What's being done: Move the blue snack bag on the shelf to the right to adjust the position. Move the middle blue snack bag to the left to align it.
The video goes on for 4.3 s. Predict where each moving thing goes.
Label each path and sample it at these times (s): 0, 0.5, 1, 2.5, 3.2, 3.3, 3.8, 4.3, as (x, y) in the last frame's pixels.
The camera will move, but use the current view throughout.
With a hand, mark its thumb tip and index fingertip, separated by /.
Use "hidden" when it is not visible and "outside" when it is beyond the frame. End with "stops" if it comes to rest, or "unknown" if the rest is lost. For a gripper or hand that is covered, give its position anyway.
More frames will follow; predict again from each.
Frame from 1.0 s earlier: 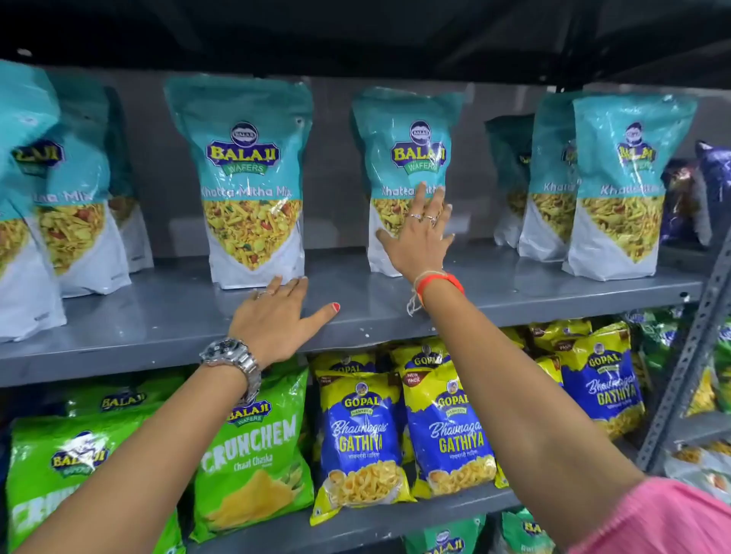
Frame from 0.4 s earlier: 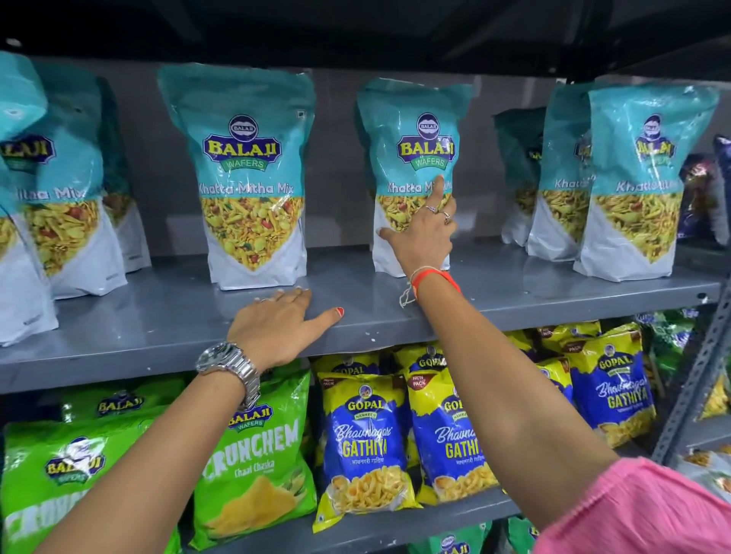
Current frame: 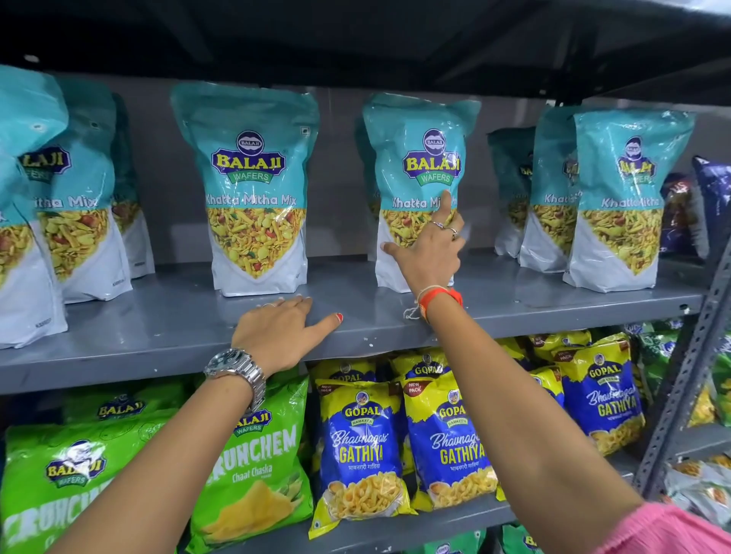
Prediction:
teal Balaji Khatta Mitha snack bag: (419, 192) (434, 198) stops
left hand: (341, 314)/(313, 296) (338, 315)/(310, 299) (338, 314)/(309, 307) (181, 326)/(170, 305) (177, 327)/(163, 314) stops
right hand: (383, 242)/(448, 196) (391, 254)/(467, 199) (394, 254)/(474, 199) (212, 253)/(287, 199) (210, 270)/(298, 204) (209, 274)/(300, 205) (192, 285)/(301, 207) (199, 294)/(299, 216)

